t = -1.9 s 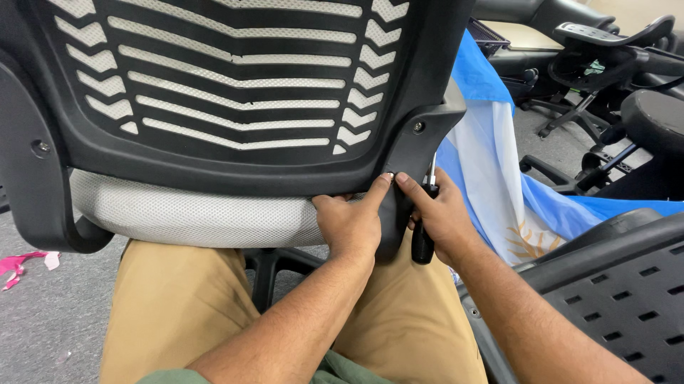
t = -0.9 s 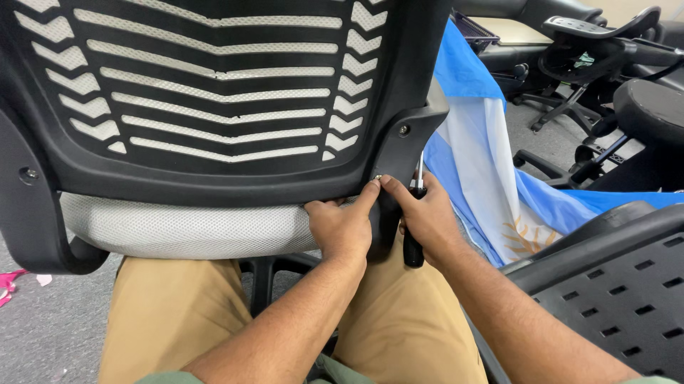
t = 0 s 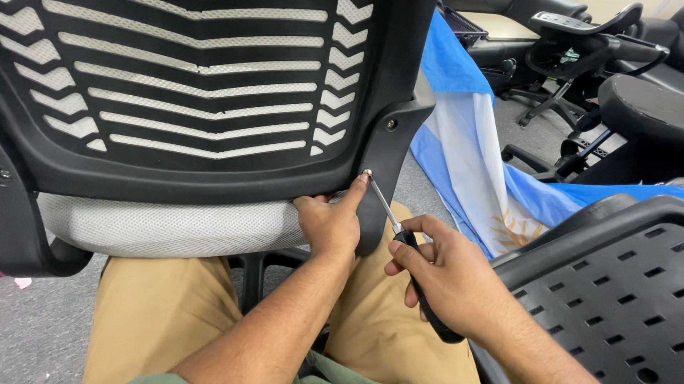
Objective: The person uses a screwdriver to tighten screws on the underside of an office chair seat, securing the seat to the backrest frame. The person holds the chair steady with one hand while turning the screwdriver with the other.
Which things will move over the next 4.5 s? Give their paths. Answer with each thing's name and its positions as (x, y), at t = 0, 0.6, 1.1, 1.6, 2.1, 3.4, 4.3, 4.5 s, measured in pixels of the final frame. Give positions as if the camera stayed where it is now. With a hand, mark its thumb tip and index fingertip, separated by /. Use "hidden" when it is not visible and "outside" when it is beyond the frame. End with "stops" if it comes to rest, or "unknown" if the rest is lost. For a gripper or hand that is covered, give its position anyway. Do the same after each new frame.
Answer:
black-handled screwdriver: (413, 254) (416, 250) (413, 244) (423, 241) (437, 208) (422, 214) (428, 198) (422, 206)
right hand: (386, 245)/(397, 231) (396, 215)/(390, 238) (411, 225)/(402, 234) (424, 231)/(415, 251) (455, 228)/(469, 230) (418, 235)/(443, 219) (435, 214)/(457, 197) (427, 212)/(437, 227)

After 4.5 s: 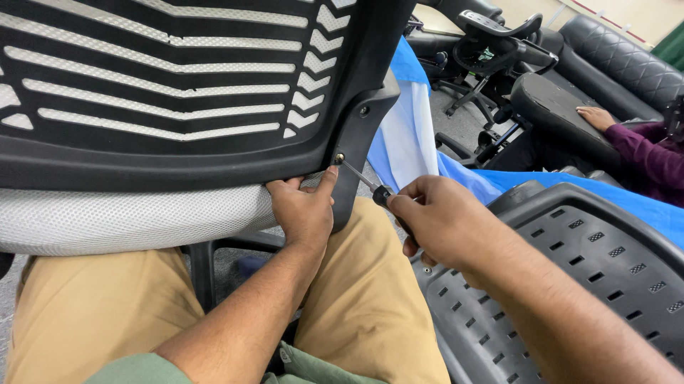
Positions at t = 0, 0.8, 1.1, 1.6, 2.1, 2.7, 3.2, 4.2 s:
black-handled screwdriver: (388, 199) (407, 197) (399, 187) (394, 189) (390, 200) (389, 187) (397, 187) (391, 188)
right hand: (393, 206)/(400, 220) (407, 188)/(408, 196) (405, 203)/(415, 176) (400, 209)/(413, 186) (385, 219)/(386, 205) (386, 189)/(400, 189) (405, 207)/(412, 180) (387, 202)/(388, 202)

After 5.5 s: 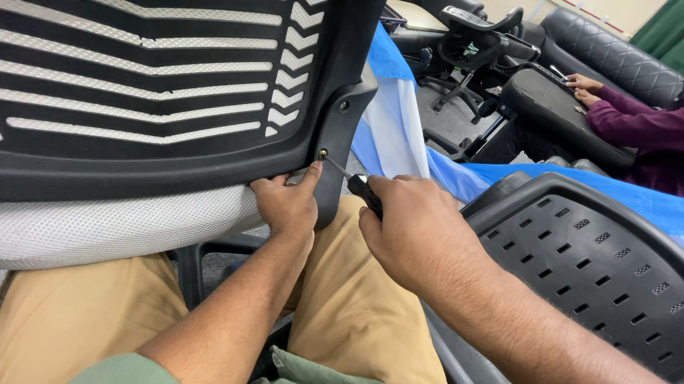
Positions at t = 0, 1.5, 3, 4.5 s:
right hand: (369, 211)/(372, 188) (369, 211)/(383, 188) (354, 232)/(377, 195) (369, 208)/(375, 188)

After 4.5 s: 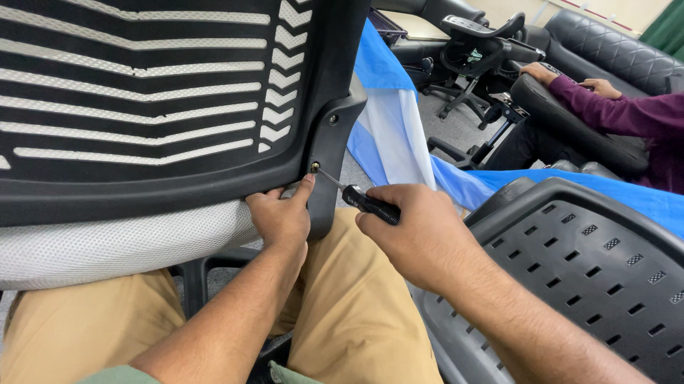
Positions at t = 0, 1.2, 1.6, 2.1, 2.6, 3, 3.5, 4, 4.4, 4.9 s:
black-handled screwdriver: (367, 203) (361, 207) (355, 210) (359, 208) (356, 210) (367, 204) (359, 217) (364, 217) (361, 216) (367, 208)
right hand: (362, 219)/(369, 199) (365, 238)/(375, 192) (356, 240)/(365, 200) (360, 224)/(364, 217) (368, 213)/(367, 212) (376, 231)/(370, 193) (357, 221)/(347, 231) (384, 211)/(365, 225) (365, 216)/(354, 220) (366, 234)/(367, 194)

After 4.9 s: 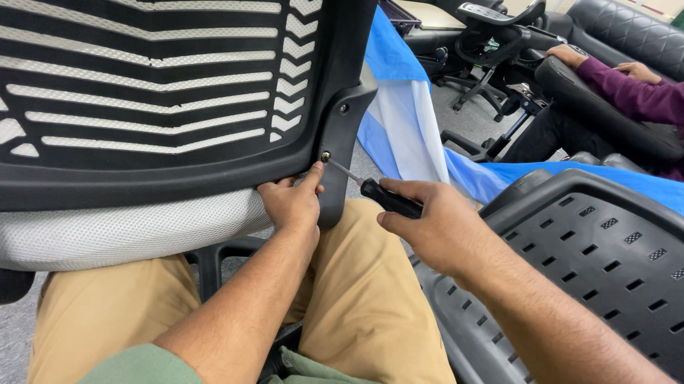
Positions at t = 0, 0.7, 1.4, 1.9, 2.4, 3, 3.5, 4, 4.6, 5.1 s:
black-handled screwdriver: (379, 194) (376, 188) (384, 182) (378, 208) (374, 195) (378, 191) (382, 196) (374, 188) (376, 201) (374, 186)
left hand: (320, 167)/(285, 171) (322, 166)/(285, 169) (324, 166)/(287, 170) (324, 168)/(287, 171) (323, 166)/(288, 170) (320, 166)/(286, 170) (320, 166)/(285, 167) (320, 165)/(292, 164) (320, 163)/(289, 157) (320, 164)/(293, 163)
right hand: (378, 219)/(379, 180) (373, 201)/(392, 190) (392, 204)/(399, 166) (385, 217)/(381, 225) (378, 208)/(380, 206) (385, 193)/(381, 197) (391, 219)/(394, 186) (372, 200)/(383, 192) (380, 204)/(378, 211) (388, 222)/(384, 167)

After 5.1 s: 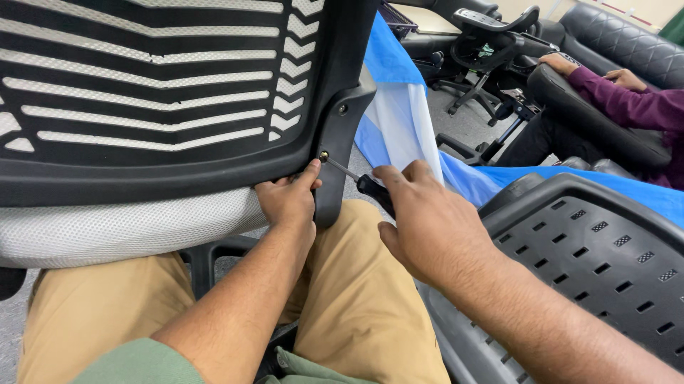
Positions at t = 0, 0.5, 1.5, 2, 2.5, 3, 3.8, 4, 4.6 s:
black-handled screwdriver: (371, 188) (359, 186) (372, 189) (359, 195) (372, 201) (369, 200) (356, 183) (362, 185) (376, 189)
right hand: (384, 224)/(381, 169) (366, 201)/(361, 182) (374, 202)/(382, 172) (360, 208)/(352, 199) (375, 208)/(376, 211) (371, 230)/(379, 175) (363, 201)/(355, 183) (368, 199)/(364, 178) (384, 193)/(388, 194)

